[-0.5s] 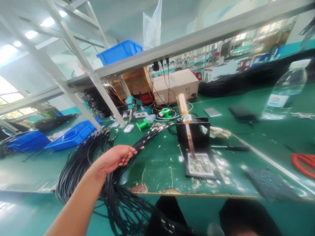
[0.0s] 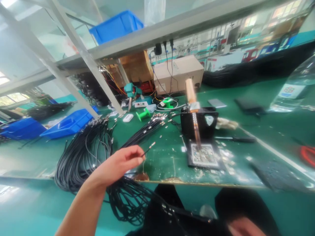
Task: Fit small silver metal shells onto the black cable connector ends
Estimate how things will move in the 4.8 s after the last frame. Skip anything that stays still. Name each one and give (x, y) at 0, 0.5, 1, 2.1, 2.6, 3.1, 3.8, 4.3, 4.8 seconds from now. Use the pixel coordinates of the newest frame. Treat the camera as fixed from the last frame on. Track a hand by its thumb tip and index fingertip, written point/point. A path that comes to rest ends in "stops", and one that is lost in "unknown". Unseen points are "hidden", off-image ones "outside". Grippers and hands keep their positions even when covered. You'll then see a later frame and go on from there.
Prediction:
black cable with metal connector end: (147, 151) (179, 202) (182, 202) (184, 199) (183, 199) (183, 199) (181, 197) (182, 197) (186, 196)
left hand: (145, 158)/(143, 161) (168, 195)/(168, 209) (175, 203)/(178, 205) (171, 190)/(177, 204) (171, 189)/(176, 204) (173, 188)/(176, 203) (170, 188)/(177, 201) (172, 190)/(176, 205) (179, 189)/(181, 200)

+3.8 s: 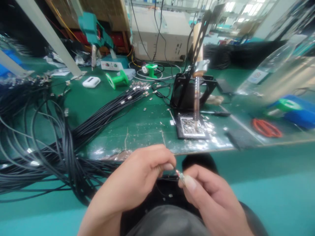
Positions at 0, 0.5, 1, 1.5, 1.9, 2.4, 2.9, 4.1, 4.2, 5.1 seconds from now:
black cable with metal connector end: (176, 170) (177, 170) (179, 168) (178, 169) (178, 169) (179, 170) (179, 169) (183, 171) stops
left hand: (161, 163)/(172, 175) (164, 165)/(172, 179) (171, 163)/(175, 173) (172, 166)/(175, 175) (171, 167)/(173, 175) (172, 166)/(177, 176) (168, 165)/(175, 178) (178, 169)/(181, 178) (178, 169)/(181, 178) (179, 170)/(179, 180)
right hand: (184, 175)/(182, 193) (184, 173)/(185, 193) (189, 168)/(185, 180) (190, 169)/(185, 172) (189, 169)/(185, 169) (190, 166)/(188, 182) (191, 165)/(194, 185) (189, 167)/(186, 180) (190, 167)/(187, 181) (187, 164)/(189, 185)

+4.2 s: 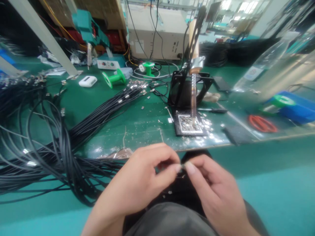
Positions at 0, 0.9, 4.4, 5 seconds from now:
black cable with metal connector end: (181, 167) (179, 167) (170, 153) (167, 139)
dark gray cleaning pad: (239, 134) (239, 134) hidden (201, 141)
left hand: (176, 165)/(179, 173) (177, 166)/(177, 175) (185, 149)/(182, 148) (184, 134)/(179, 135)

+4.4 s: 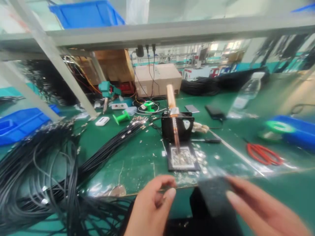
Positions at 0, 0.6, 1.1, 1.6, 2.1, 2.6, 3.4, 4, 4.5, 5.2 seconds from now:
black cable with metal connector end: (161, 192) (160, 177) (159, 168) (164, 177) (165, 181) (165, 178) (176, 188) (183, 190) (183, 177) (181, 168)
dark gray cleaning pad: hidden (183, 181) (181, 173) (182, 175) (183, 177) (182, 177) (231, 165) stops
left hand: (174, 189)/(176, 186) (173, 171)/(172, 171) (172, 164)/(172, 164) (174, 171)/(175, 168) (174, 174)/(176, 172) (174, 171)/(175, 170) (175, 190)/(178, 199) (177, 190)/(183, 197) (179, 176)/(184, 182) (179, 168)/(181, 171)

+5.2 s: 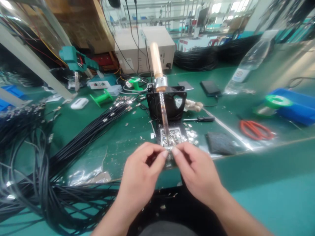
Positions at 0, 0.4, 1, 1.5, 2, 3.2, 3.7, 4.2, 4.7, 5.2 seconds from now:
black cable with metal connector end: (168, 151) (168, 148) (169, 147) (168, 147) (168, 147) (168, 148) (168, 158) (167, 149) stops
left hand: (166, 151)/(168, 154) (167, 148)/(167, 152) (167, 146)/(167, 151) (167, 147)/(167, 152) (167, 146)/(167, 151) (166, 146)/(167, 151) (163, 155)/(166, 162) (163, 148)/(165, 154) (164, 147)/(165, 153) (164, 146)/(166, 152)
right hand: (174, 149)/(175, 160) (175, 147)/(174, 157) (175, 145)/(174, 155) (175, 145)/(174, 154) (175, 144)/(174, 154) (175, 144)/(174, 154) (175, 153)/(173, 167) (174, 146)/(173, 157) stops

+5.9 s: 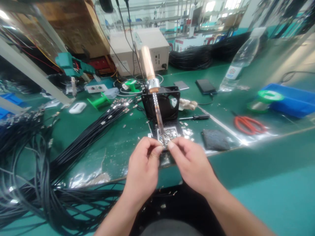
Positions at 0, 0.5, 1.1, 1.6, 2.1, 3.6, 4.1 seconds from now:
black cable with metal connector end: (164, 147) (164, 147) (164, 148) (164, 148) (167, 154) (164, 149) (164, 147)
left hand: (159, 146)/(162, 150) (158, 147)/(160, 151) (157, 147)/(160, 151) (158, 146)/(160, 151) (160, 153)/(165, 160) (160, 150)/(163, 151) (160, 149)/(163, 150)
right hand: (169, 143)/(170, 155) (169, 143)/(169, 154) (169, 143)/(171, 156) (169, 143)/(170, 155) (172, 151)/(172, 162) (168, 145)/(169, 155) (168, 144)/(168, 153)

